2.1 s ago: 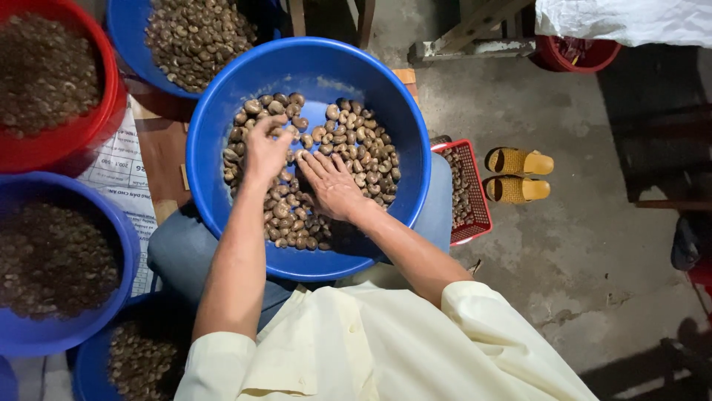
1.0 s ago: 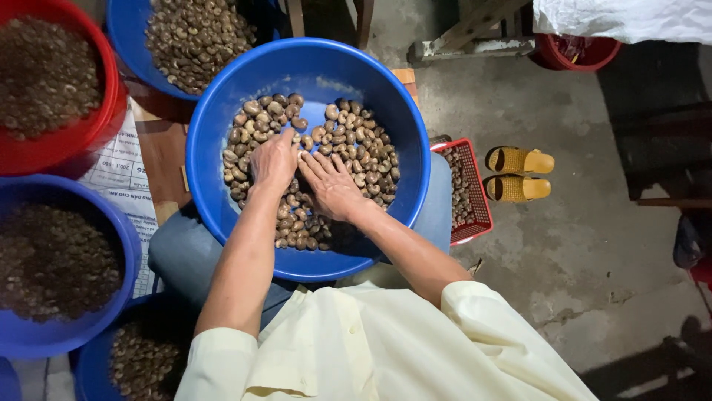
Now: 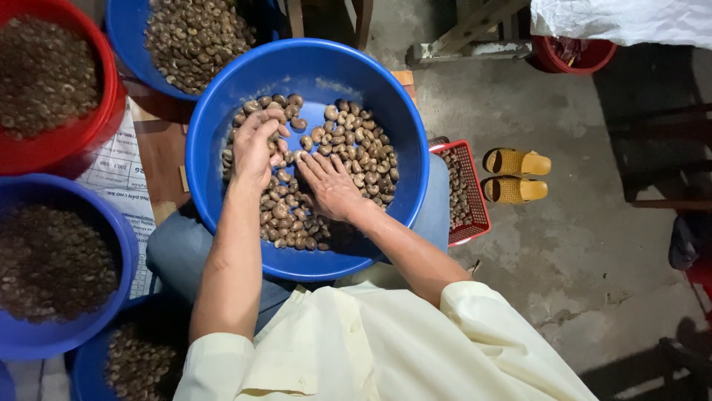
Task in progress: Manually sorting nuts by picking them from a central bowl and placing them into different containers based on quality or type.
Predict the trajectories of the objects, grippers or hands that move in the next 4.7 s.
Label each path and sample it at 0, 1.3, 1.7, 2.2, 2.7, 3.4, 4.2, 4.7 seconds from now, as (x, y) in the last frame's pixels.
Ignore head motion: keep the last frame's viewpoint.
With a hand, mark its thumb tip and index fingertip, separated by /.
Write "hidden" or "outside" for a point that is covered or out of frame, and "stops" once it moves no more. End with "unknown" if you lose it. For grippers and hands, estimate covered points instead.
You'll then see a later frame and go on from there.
left hand: (274, 120)/(279, 117) (293, 158)/(287, 159) (292, 161)/(285, 162) (290, 162)/(284, 162) (290, 162)/(284, 164) (289, 157)/(284, 165) (270, 150)/(270, 144) (269, 157)/(272, 152)

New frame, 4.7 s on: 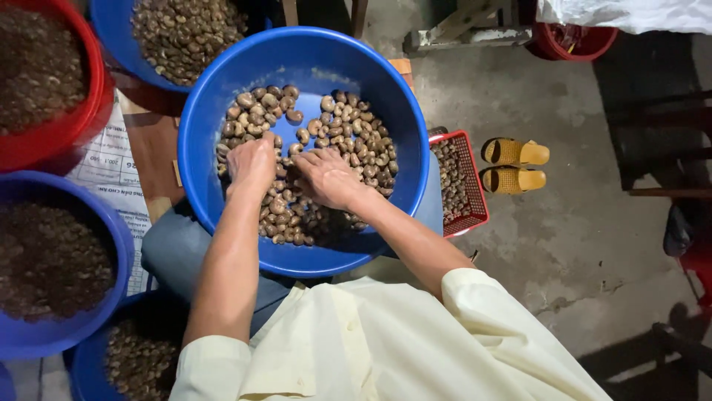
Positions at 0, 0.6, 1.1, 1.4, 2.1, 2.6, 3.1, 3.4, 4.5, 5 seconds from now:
left hand: (268, 149)/(270, 144) (275, 136)/(276, 144) (246, 120)/(257, 127) (245, 127)/(256, 131) (269, 159)/(278, 157) (285, 170)/(278, 167) (286, 175)/(280, 168) (288, 177)/(276, 172) (282, 174)/(279, 175) (287, 178)/(279, 178)
right hand: (299, 187)/(295, 158) (294, 178)/(287, 159) (287, 167)/(280, 158) (289, 166)/(280, 155) (305, 171)/(298, 154) (311, 173)/(306, 155) stops

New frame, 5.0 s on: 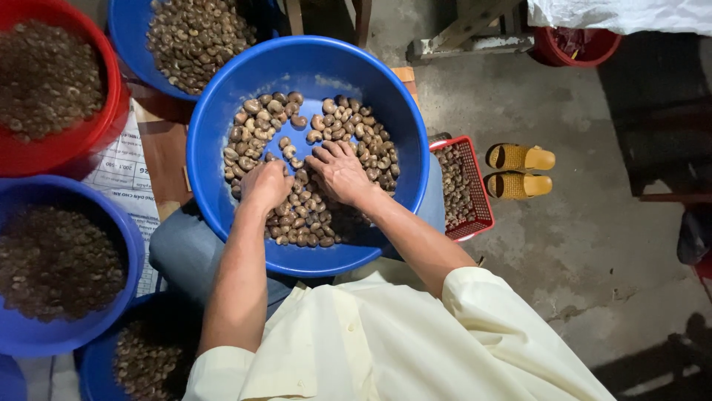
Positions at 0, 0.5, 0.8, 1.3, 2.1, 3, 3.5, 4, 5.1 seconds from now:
left hand: (291, 182)/(284, 182) (290, 183)/(286, 182) (291, 184)/(287, 182) (291, 183)/(289, 179) (291, 182)/(289, 179) (291, 180)/(290, 181) (290, 178)/(286, 181) (260, 142)/(258, 140) (287, 149)/(274, 145)
right hand: (314, 177)/(310, 159) (313, 177)/(309, 159) (313, 177)/(310, 160) (313, 178)/(310, 159) (313, 178)/(311, 160) (314, 177)/(312, 159) (315, 178)/(313, 160) (298, 188)/(286, 158) (298, 171)/(296, 162)

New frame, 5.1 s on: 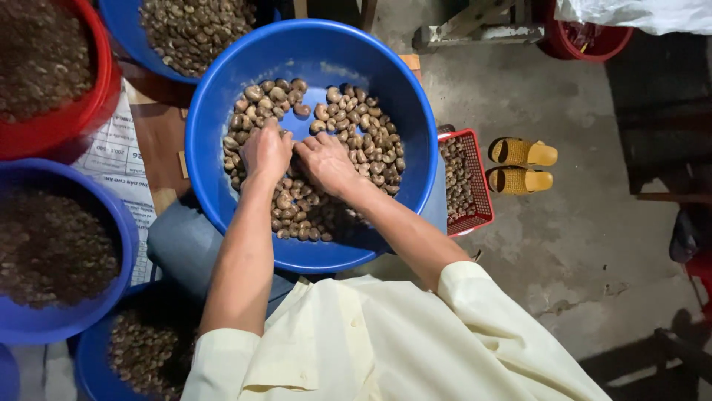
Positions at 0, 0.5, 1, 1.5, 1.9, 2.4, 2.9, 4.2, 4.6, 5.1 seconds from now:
handful of brown cashew nuts: hidden (252, 159) (266, 162) (307, 164) (439, 148) (475, 197) hidden hidden hidden hidden
left hand: (291, 137)/(277, 132) (247, 127)/(255, 135) (269, 138)/(271, 140) (286, 139)/(296, 141) (270, 140)/(277, 143) (273, 143)/(278, 144) (252, 131)/(254, 128) (315, 154)/(316, 145) (315, 151)/(316, 147) (284, 139)/(286, 128)
right hand: (301, 160)/(300, 150) (300, 152)/(298, 149) (298, 156)/(291, 148) (308, 136)/(297, 148) (444, 111)/(429, 116) (483, 182)/(475, 185) (466, 154)/(476, 146) (348, 200)/(335, 159) (347, 200)/(336, 159) (330, 172)/(325, 157)

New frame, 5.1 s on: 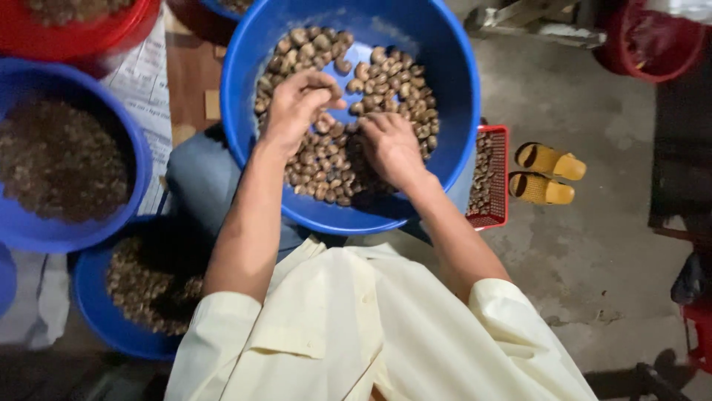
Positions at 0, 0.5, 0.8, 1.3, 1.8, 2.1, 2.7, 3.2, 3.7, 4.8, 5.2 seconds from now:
small handful of brown cashew nuts: (316, 98) (317, 114) (317, 115) (341, 124) (399, 138) (514, 157) (491, 183) hidden hidden hidden hidden
left hand: (326, 94)/(330, 83) (327, 97)/(330, 96) (334, 108)/(332, 100) (353, 115)/(344, 100) (336, 106)/(336, 100) (332, 149)/(338, 137) (351, 147)/(347, 135) (343, 126)/(349, 122) (340, 134)/(343, 135) (347, 132)/(349, 126) (325, 96)/(339, 85)
right hand: (363, 140)/(361, 124) (361, 124)/(356, 116) (354, 126)/(353, 111) (355, 96)/(340, 104) (399, 104)/(397, 112) (527, 127)/(515, 133) (499, 161)/(493, 166) (500, 171)/(500, 169) (413, 144)/(401, 123) (385, 153)/(381, 135) (385, 138)/(376, 105)

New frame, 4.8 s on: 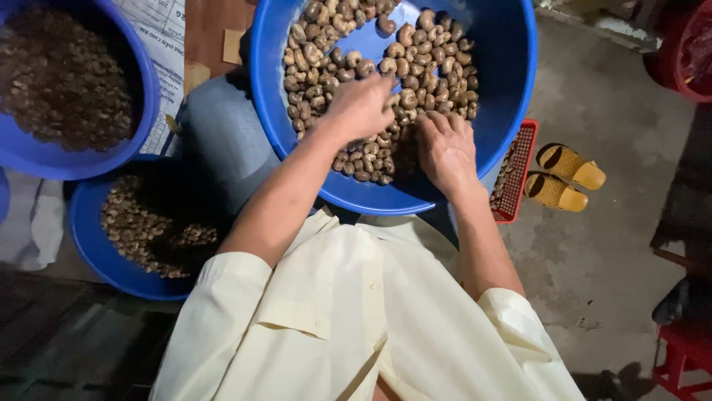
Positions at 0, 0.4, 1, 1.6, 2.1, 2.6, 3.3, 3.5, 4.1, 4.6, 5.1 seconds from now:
handful of brown cashew nuts: hidden hidden hidden hidden (482, 105) (446, 108) (410, 111) hidden hidden hidden (457, 106)
few brown cashew nuts: hidden (378, 64) (359, 72) hidden hidden hidden (346, 71) (343, 69) (347, 82) hidden hidden
left hand: (379, 105)/(382, 98) (374, 60)/(392, 50) (359, 74)/(371, 74) (359, 96)/(357, 97) (342, 113)/(348, 112) (360, 105)/(355, 104) (357, 52)/(366, 58) (350, 67)/(365, 61) (359, 84)/(359, 85) (357, 127)/(358, 119) (356, 114)/(359, 111)
right hand: (419, 135)/(420, 115) (422, 119)/(421, 82) (411, 104)/(408, 89) (397, 97)/(399, 72) (496, 74)/(480, 82) (416, 116)/(426, 106) (404, 116)/(424, 104) (421, 105)/(427, 98) (437, 103)/(446, 113) (416, 108)/(431, 105) (471, 71)/(457, 86)

